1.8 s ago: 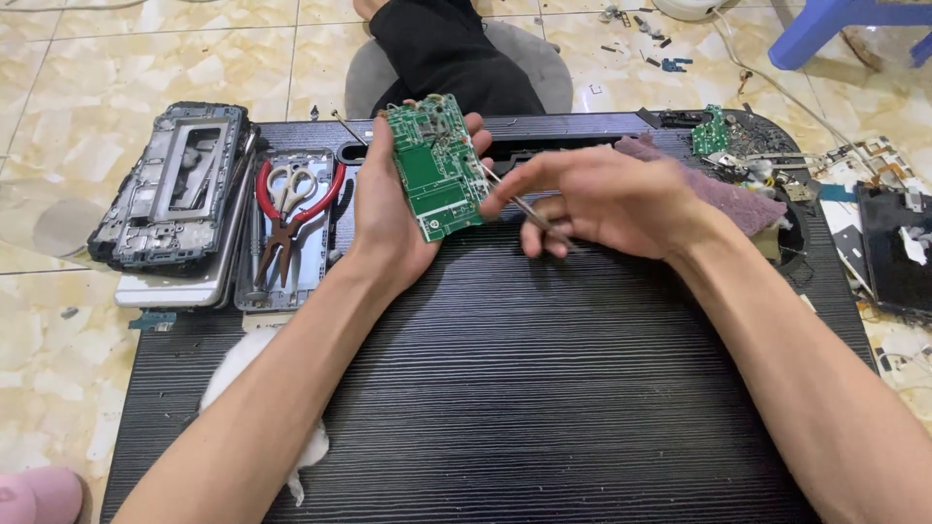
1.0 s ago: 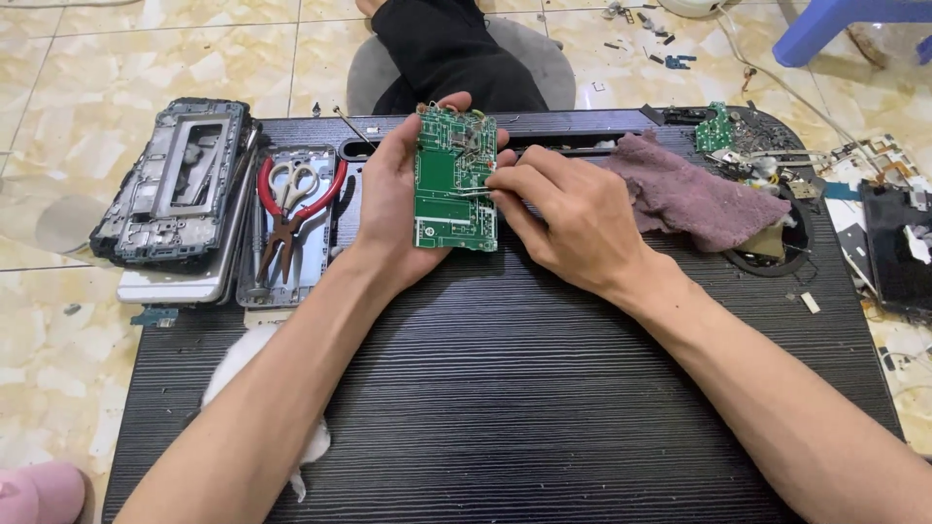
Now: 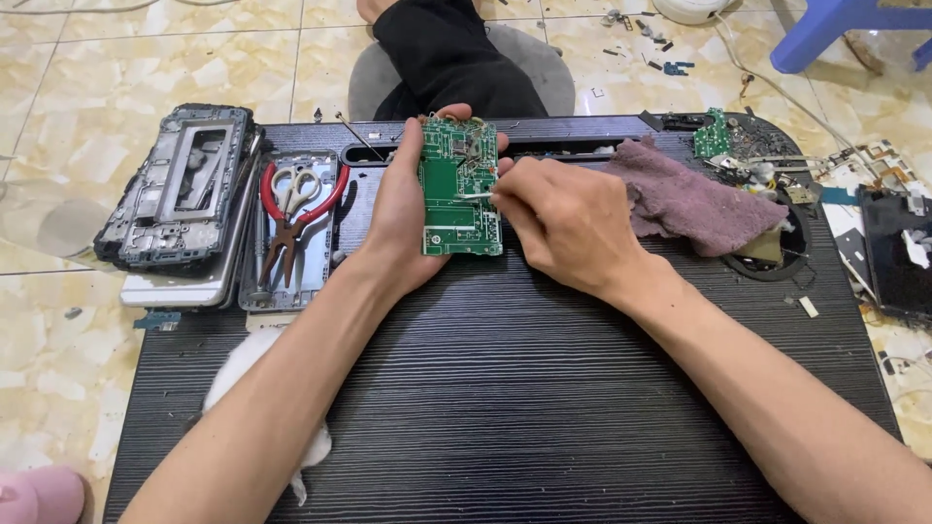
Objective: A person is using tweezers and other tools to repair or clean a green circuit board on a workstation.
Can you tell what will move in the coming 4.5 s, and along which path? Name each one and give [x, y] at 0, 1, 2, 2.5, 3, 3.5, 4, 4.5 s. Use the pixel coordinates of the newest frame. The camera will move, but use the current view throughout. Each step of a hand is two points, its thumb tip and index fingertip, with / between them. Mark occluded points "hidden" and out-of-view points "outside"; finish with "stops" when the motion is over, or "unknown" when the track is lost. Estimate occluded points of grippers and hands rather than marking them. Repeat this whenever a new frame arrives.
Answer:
green circuit board: [462, 186] [463, 186] [446, 181] [444, 183] [450, 187] [446, 187] [451, 191] [444, 194]
metal tweezers: [492, 195] [497, 196] [486, 205] [553, 154] [514, 175] [494, 197] [490, 207] [477, 209]
left hand: [414, 116]/[467, 114] [414, 116]/[468, 112] [393, 120]/[445, 107] [383, 125]/[437, 106] [390, 125]/[446, 109] [385, 129]/[440, 110] [390, 128]/[446, 115] [383, 132]/[437, 119]
right hand: [498, 193]/[505, 192] [501, 195]/[506, 194] [503, 194]/[498, 210] [555, 157]/[570, 156] [519, 178]/[521, 184] [493, 196]/[497, 197] [490, 208]/[500, 217] [485, 212]/[493, 217]

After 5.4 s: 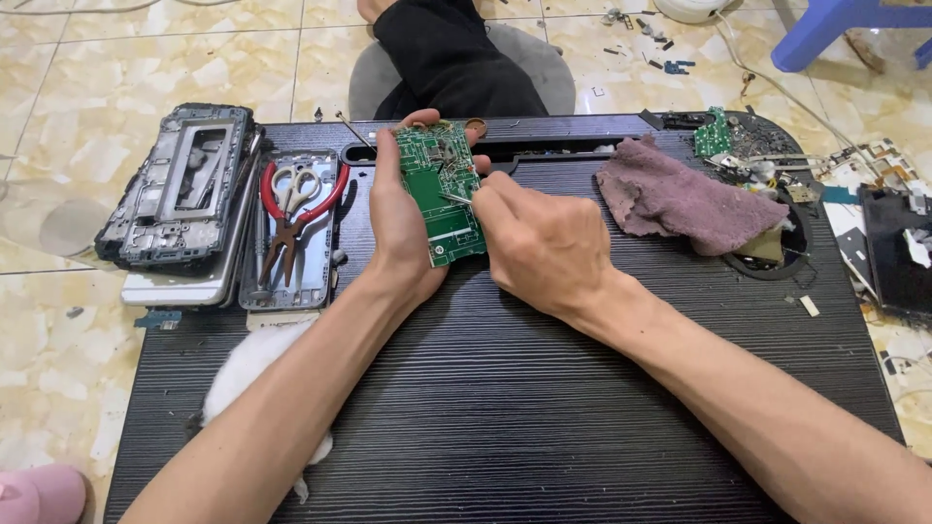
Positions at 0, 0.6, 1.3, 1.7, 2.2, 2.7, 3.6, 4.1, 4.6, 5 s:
green circuit board: [443, 192] [453, 192] [456, 192] [464, 189] [466, 198] [465, 194] [464, 197] [454, 199] [443, 195] [471, 200]
metal tweezers: [472, 202] [491, 204] [484, 202] [493, 204] [492, 207] [490, 204] [485, 210] [472, 207] [484, 209] [495, 210]
left hand: [377, 136]/[433, 119] [393, 123]/[455, 112] [389, 123]/[453, 114] [398, 115]/[461, 106] [410, 122]/[471, 120] [406, 122]/[467, 117] [412, 120]/[470, 119] [389, 140]/[438, 130] [370, 156]/[414, 138] [410, 123]/[467, 119]
right hand: [492, 204]/[490, 224] [484, 210]/[484, 207] [490, 199]/[495, 212] [489, 203]/[495, 210] [498, 212]/[501, 216] [489, 209]/[498, 206] [487, 214]/[495, 214] [513, 231]/[482, 225] [490, 236]/[471, 230] [498, 219]/[506, 219]

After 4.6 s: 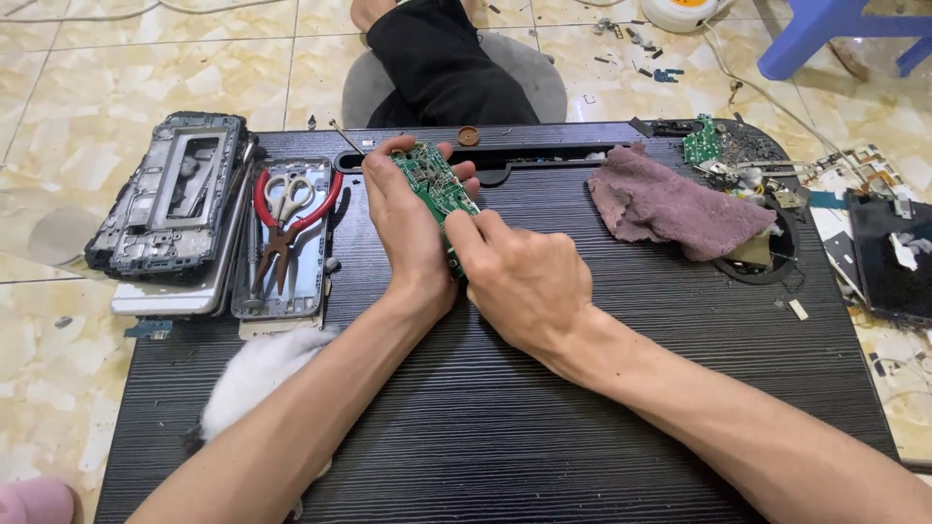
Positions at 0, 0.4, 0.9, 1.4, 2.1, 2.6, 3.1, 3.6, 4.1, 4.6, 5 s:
green circuit board: [437, 201] [465, 205] [464, 210] [460, 209] [463, 208] [460, 208] [460, 208] [468, 203] stops
left hand: [364, 162]/[408, 144] [403, 129]/[460, 125] [423, 127]/[479, 137] [411, 146]/[469, 144] [412, 134]/[471, 133] [409, 134]/[467, 135] [405, 143]/[469, 139] [420, 124]/[484, 129] [411, 129]/[471, 131] stops
right hand: [484, 241]/[465, 236] [491, 224]/[499, 224] [487, 224]/[501, 221] [514, 218]/[486, 223] [492, 212]/[491, 216] [495, 219]/[498, 229] [499, 215]/[500, 220] [490, 206]/[522, 240] [486, 210]/[509, 225] [480, 209]/[485, 217] [487, 205]/[495, 230]

